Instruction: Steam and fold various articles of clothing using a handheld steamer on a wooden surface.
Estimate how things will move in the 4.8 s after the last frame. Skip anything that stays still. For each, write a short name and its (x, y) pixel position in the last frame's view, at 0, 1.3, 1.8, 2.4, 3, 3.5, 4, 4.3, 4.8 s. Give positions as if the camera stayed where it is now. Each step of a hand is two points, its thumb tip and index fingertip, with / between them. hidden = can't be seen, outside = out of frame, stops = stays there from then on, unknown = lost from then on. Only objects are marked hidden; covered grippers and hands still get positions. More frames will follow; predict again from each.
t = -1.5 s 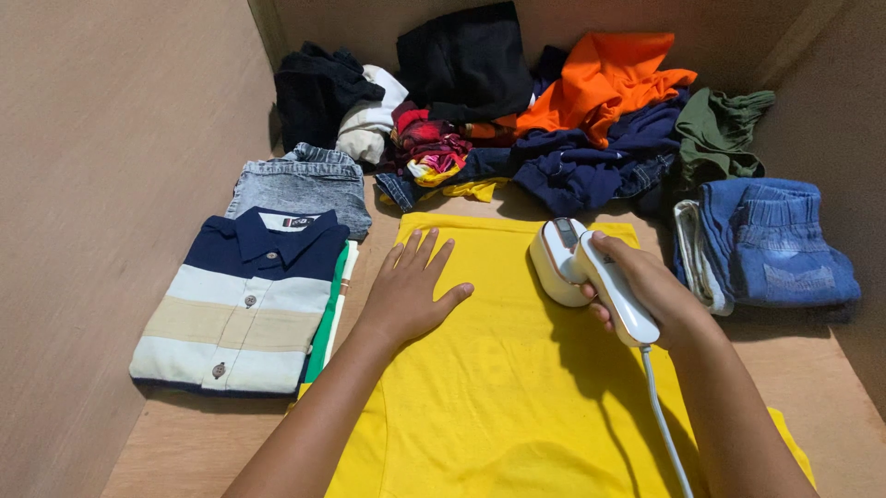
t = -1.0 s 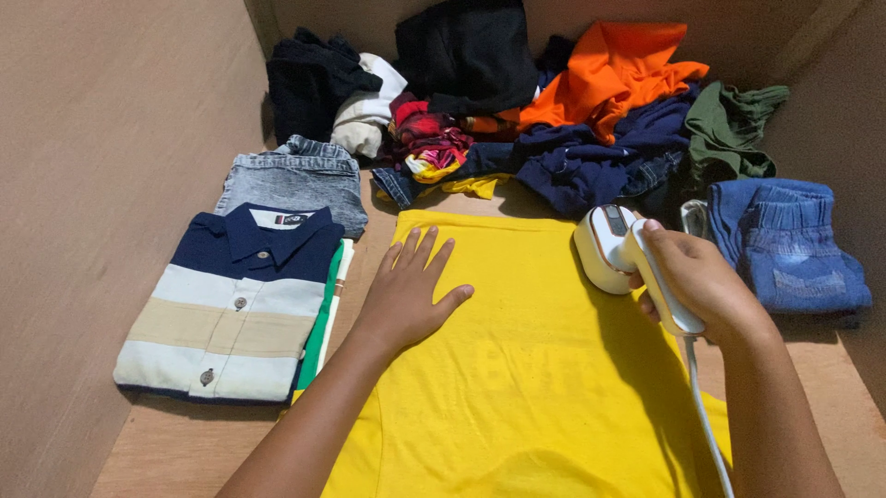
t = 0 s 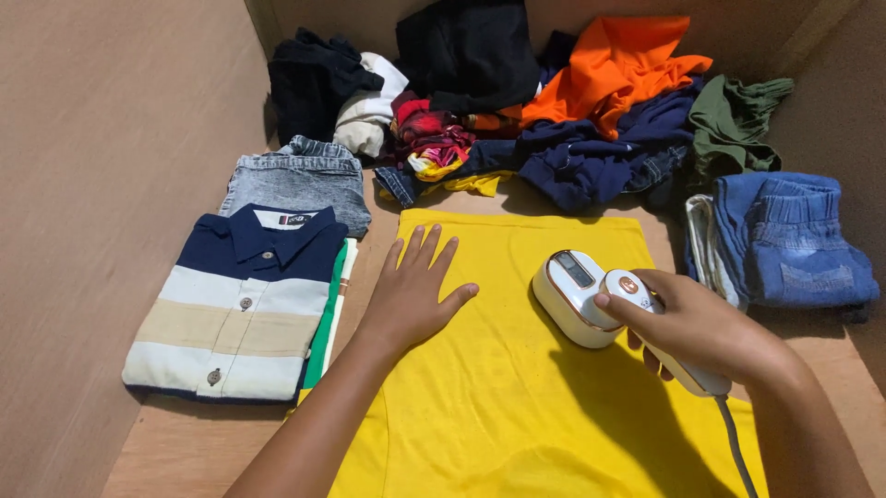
white handheld steamer iron: (606, 307) (474, 258) (441, 254) (513, 250) (569, 244) (594, 247) (628, 248) (638, 268) (647, 256)
right hand: (588, 293)/(621, 292) (460, 249)/(490, 230) (428, 247)/(456, 223) (513, 249)/(536, 222) (556, 240)/(587, 227) (584, 242)/(616, 228) (620, 242)/(653, 234) (633, 261)/(669, 246) (642, 244)/(673, 242)

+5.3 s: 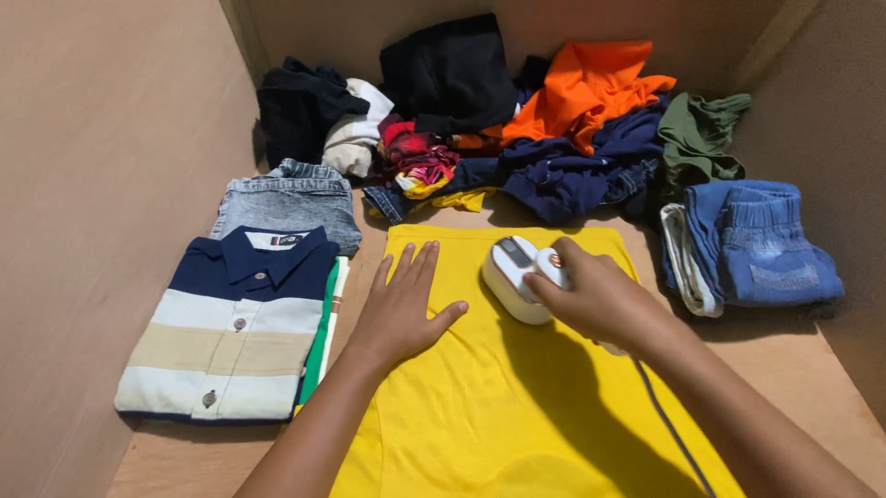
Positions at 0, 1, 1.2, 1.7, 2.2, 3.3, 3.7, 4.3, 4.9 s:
white handheld steamer iron: (537, 281) (539, 265) (561, 255) (595, 265) (613, 281) (611, 252) (625, 309) (610, 251) (629, 359)
left hand: (463, 306)/(430, 244) (464, 307)/(430, 245) (464, 308)/(433, 247) (464, 307)/(436, 252) (464, 306)/(437, 252) (542, 287)/(525, 247) (533, 301)/(526, 266) (528, 301)/(523, 277) (525, 298)/(525, 287)
right hand: (529, 279)/(558, 259) (534, 261)/(564, 246) (549, 251)/(581, 241) (586, 263)/(616, 244) (606, 273)/(638, 252) (608, 248)/(636, 234) (614, 309)/(644, 291) (607, 247)/(635, 236) (618, 358)/(647, 328)

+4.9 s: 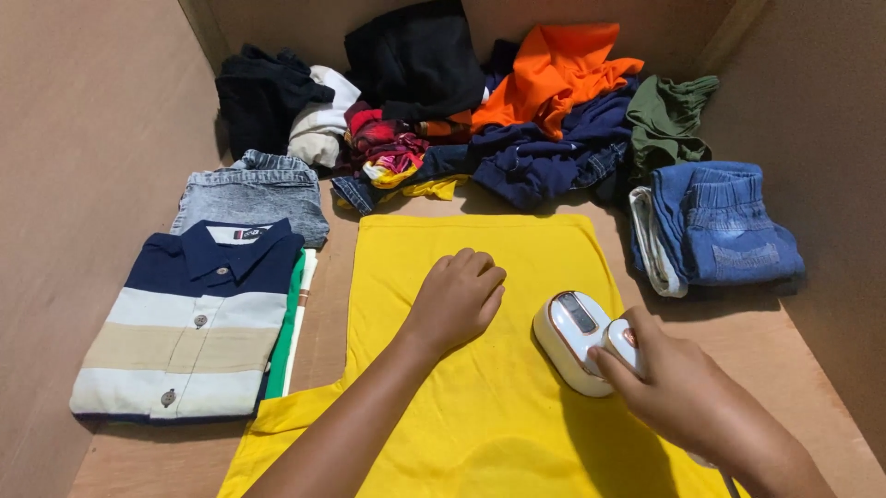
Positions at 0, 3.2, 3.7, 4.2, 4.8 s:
white handheld steamer iron: (602, 347) (513, 360) (492, 271) (506, 320) (500, 291)
right hand: (591, 347)/(620, 315) (513, 369)/(542, 353) (483, 270)/(513, 251) (499, 329)/(533, 310) (491, 291)/(522, 274)

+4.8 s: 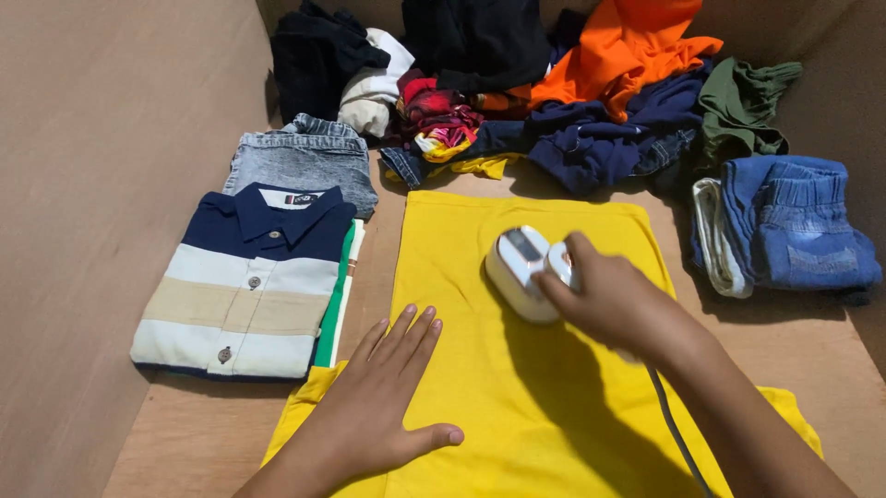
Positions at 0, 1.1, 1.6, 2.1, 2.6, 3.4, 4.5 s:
white handheld steamer iron: (543, 277) (508, 264) (514, 325) (502, 289) (454, 253) (477, 240) (490, 215)
left hand: (457, 437)/(428, 322) (459, 442)/(418, 318) (458, 443)/(414, 317) (459, 449)/(414, 311) (459, 450)/(447, 368) (449, 452)/(449, 422) (411, 373)/(399, 354)
right hand: (535, 276)/(566, 261) (499, 265)/(530, 244) (509, 334)/(543, 315) (498, 293)/(528, 276) (446, 248)/(476, 230) (461, 231)/(499, 224) (481, 205)/(516, 197)

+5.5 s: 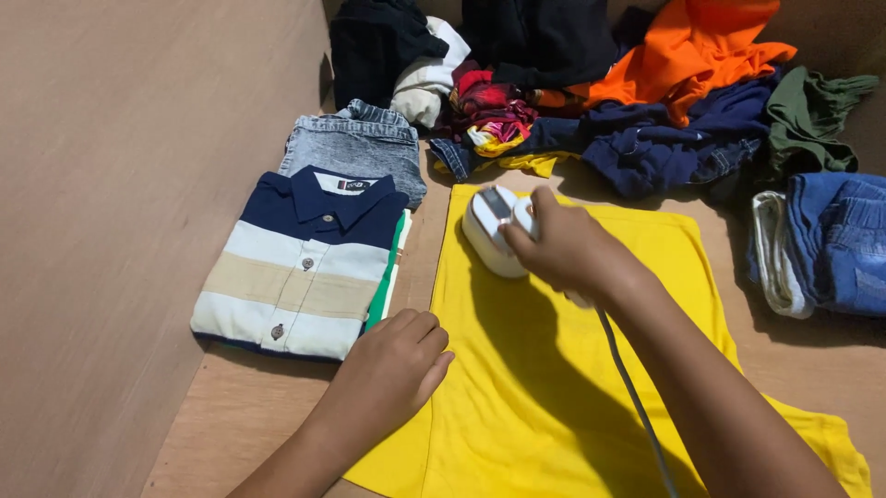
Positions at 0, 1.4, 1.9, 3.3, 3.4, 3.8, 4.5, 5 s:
white handheld steamer iron: (511, 234) (501, 330) (498, 262) (500, 383) (496, 367) (512, 235) (537, 362) (518, 244)
left hand: (447, 362)/(436, 352) (434, 363)/(426, 349) (422, 352)/(421, 335) (416, 351)/(406, 345) (416, 351)/(407, 346) (418, 352)/(408, 346) (458, 393)/(455, 380) (503, 459)/(502, 410)
right hand: (501, 230)/(534, 223) (494, 338)/(523, 314) (490, 267)/(524, 257) (504, 403)/(530, 376) (501, 386)/(525, 354) (503, 232)/(533, 221) (544, 383)/(570, 355) (515, 243)/(544, 230)

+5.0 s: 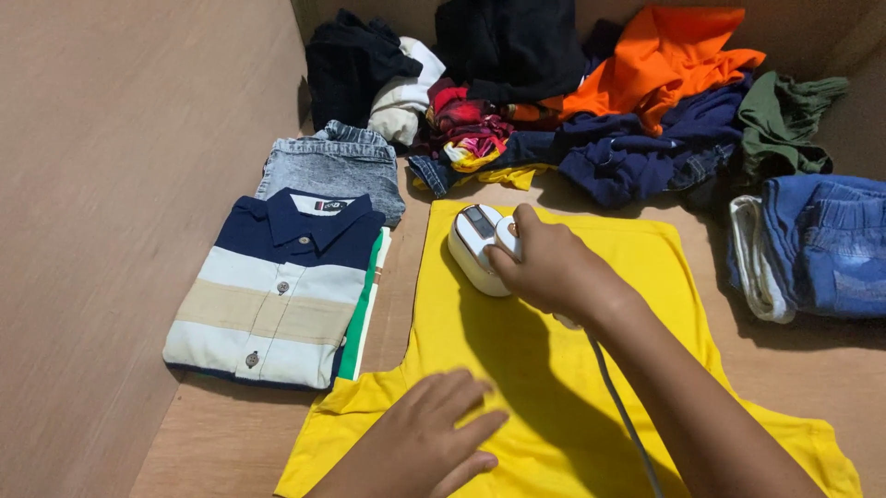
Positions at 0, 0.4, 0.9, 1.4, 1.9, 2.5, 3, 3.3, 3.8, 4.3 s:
white handheld steamer iron: (496, 252) (530, 319) (630, 329) (628, 319) (566, 288) (512, 260) (464, 222) (506, 277) (605, 273) (566, 265)
left hand: (487, 469)/(485, 418) (488, 454)/(471, 360) (486, 455)/(470, 362) (487, 456)/(471, 363) (489, 455)/(470, 359) (494, 474)/(504, 427) (488, 480)/(509, 460) (486, 483)/(508, 462) outside/(489, 480) (514, 287)/(492, 228)
right hand: (492, 252)/(522, 237) (523, 331)/(558, 310) (630, 334)/(661, 325) (621, 326)/(656, 319) (559, 293)/(592, 278) (502, 268)/(534, 248) (453, 217)/(481, 207) (497, 277)/(524, 259) (596, 269)/(631, 253) (563, 260)/(593, 243)

